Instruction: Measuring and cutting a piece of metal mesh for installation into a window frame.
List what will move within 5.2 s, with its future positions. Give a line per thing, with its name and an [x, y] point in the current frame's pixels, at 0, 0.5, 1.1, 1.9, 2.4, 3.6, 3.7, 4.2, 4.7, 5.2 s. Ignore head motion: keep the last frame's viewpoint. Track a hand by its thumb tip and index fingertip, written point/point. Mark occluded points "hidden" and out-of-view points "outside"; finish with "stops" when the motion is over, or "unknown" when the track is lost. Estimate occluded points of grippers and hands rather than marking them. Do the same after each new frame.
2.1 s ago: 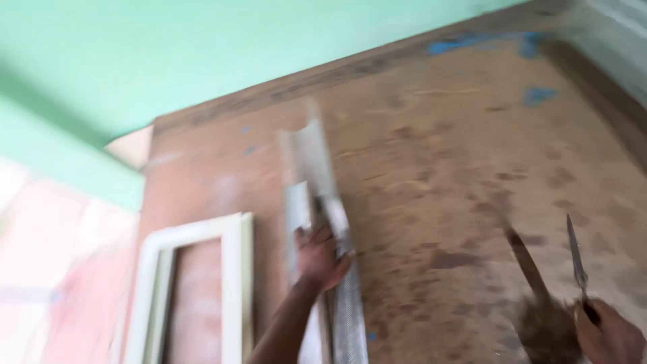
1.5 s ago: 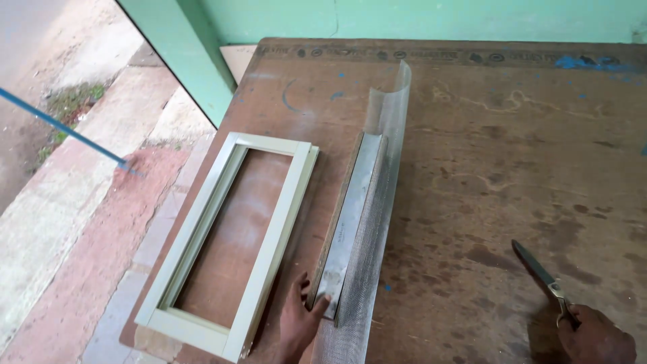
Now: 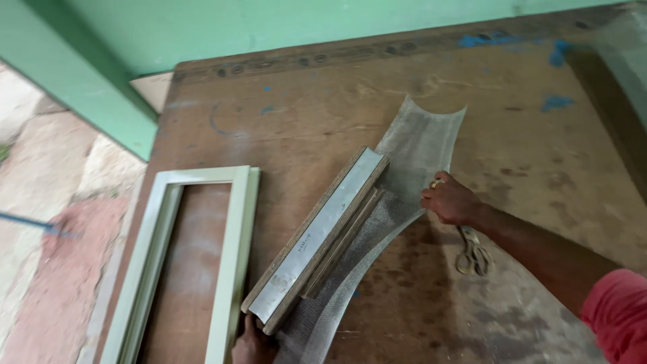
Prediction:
brass-handled scissors: [469, 241] [469, 241] [469, 241] [603, 355] [598, 297] outside stops
wooden block with metal channel: [318, 238] [380, 258] [459, 269] [459, 269] [459, 269] [435, 272] [433, 268] [438, 274] [433, 263] [450, 265]
strip of metal mesh: [369, 233] [435, 288] [453, 307] [440, 318] [442, 322] [441, 322] [441, 321] [442, 322] [439, 317] [438, 322]
left hand: [273, 342]/[247, 310] [286, 312]/[287, 275] [417, 284]/[416, 249] outside/[475, 355] outside/[477, 363] outside outside outside [469, 352]/[455, 328] outside/[442, 288]
right hand: [439, 207]/[429, 208] [536, 310]/[525, 309] outside/[505, 336] outside/[602, 340] [562, 301]/[564, 279] [494, 291]/[476, 231] [491, 288]/[473, 229] [481, 295]/[472, 233] [458, 291]/[462, 230] [466, 280]/[480, 227]

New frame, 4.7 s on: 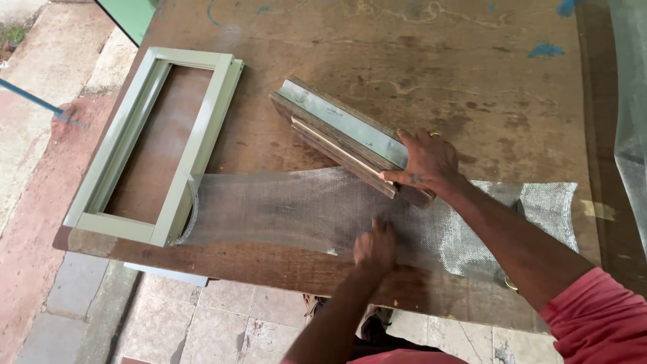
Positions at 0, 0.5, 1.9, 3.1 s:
wooden block with metal channel: [349, 136] [362, 135] [366, 145] [375, 146]
strip of metal mesh: [374, 217] [369, 218] [361, 201] [359, 212]
left hand: [389, 245]/[384, 227] [382, 255]/[378, 189] [369, 222]/[365, 189] [347, 259]/[353, 205]
right hand: [383, 182]/[404, 132] [390, 171]/[418, 129] [367, 198]/[420, 167] [366, 209]/[418, 180]

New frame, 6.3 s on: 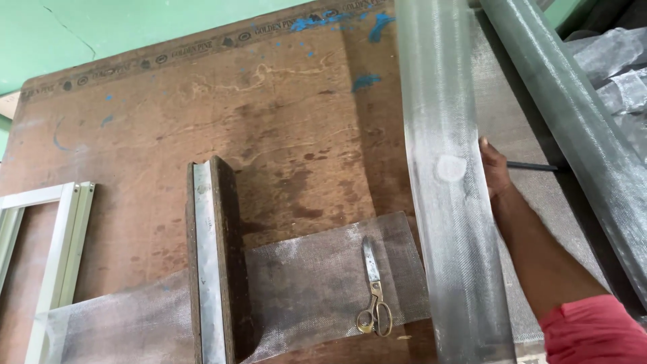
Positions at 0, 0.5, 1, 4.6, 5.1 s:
loose roll of metal mesh: [450, 172] [484, 201] [459, 224] hidden hidden
cream window frame: hidden hidden hidden outside [72, 328]
right hand: [484, 140]/[463, 139] [508, 185]/[485, 188] [490, 202]/[471, 206] unknown

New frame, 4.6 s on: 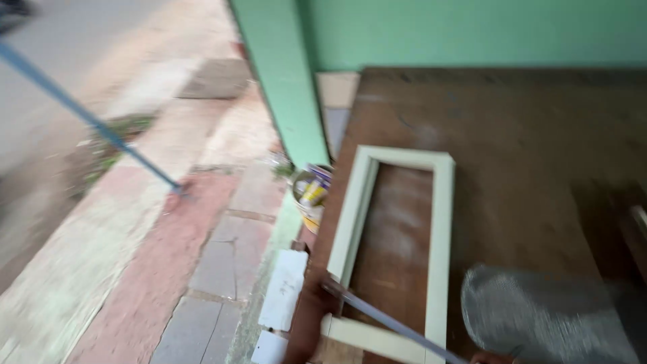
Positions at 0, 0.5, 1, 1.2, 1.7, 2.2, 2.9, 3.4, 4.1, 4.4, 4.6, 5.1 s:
cream window frame: [392, 253] [408, 255] [379, 269] [374, 262] [377, 263] [376, 255] [377, 252] [376, 255] [376, 254] [377, 255] [373, 260] [379, 244]
blue tape measure: hidden hidden outside [452, 337] [457, 349] outside outside outside outside outside outside outside
left hand: [337, 299]/[335, 285] [387, 356]/[391, 324] [387, 357]/[383, 351] [397, 354]/[394, 349] outside/[397, 345] outside/[399, 354] outside/[400, 353] outside/[400, 355] outside/[400, 354] outside/[401, 354] outside/[399, 349] outside/[451, 356]

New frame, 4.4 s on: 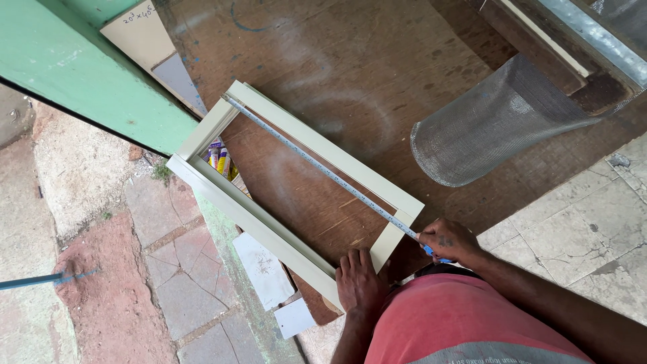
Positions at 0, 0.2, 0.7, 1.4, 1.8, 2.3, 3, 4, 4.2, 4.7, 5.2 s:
cream window frame: [294, 189] [292, 197] [275, 190] [257, 202] stops
blue tape measure: [434, 250] [432, 243] [463, 231] [609, 132] [582, 107] [510, 145] [494, 172] [564, 136] [583, 132] [608, 114] [609, 111]
left hand: [389, 263]/[365, 253] [389, 269]/[361, 251] [417, 243]/[400, 227] [519, 163]/[509, 149] [543, 162]/[523, 134] [513, 184]/[490, 166] [447, 218]/[432, 228] [413, 220]/[412, 228] [415, 221]/[413, 228] [419, 218]/[419, 225] [401, 217]/[400, 225]
right hand: [418, 236]/[426, 249] [418, 237]/[424, 238] [441, 228]/[436, 211] [590, 134]/[587, 134] [567, 109]/[559, 108] [500, 154]/[496, 153] [489, 180]/[484, 180] [554, 141]/[553, 138] [571, 137]/[571, 136] [595, 118]/[594, 115] [595, 115]/[595, 111]

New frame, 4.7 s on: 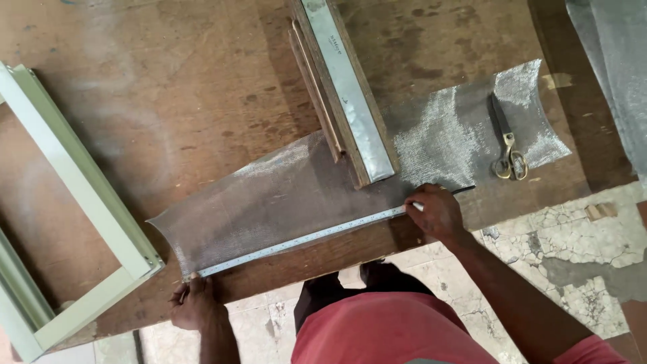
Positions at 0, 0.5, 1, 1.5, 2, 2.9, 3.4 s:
left hand: [191, 277]/[187, 285] [172, 273]/[165, 282] [167, 271]/[165, 279] [169, 273]/[166, 280] [168, 274]/[167, 281] [171, 272]/[169, 280] [172, 270]/[171, 276]

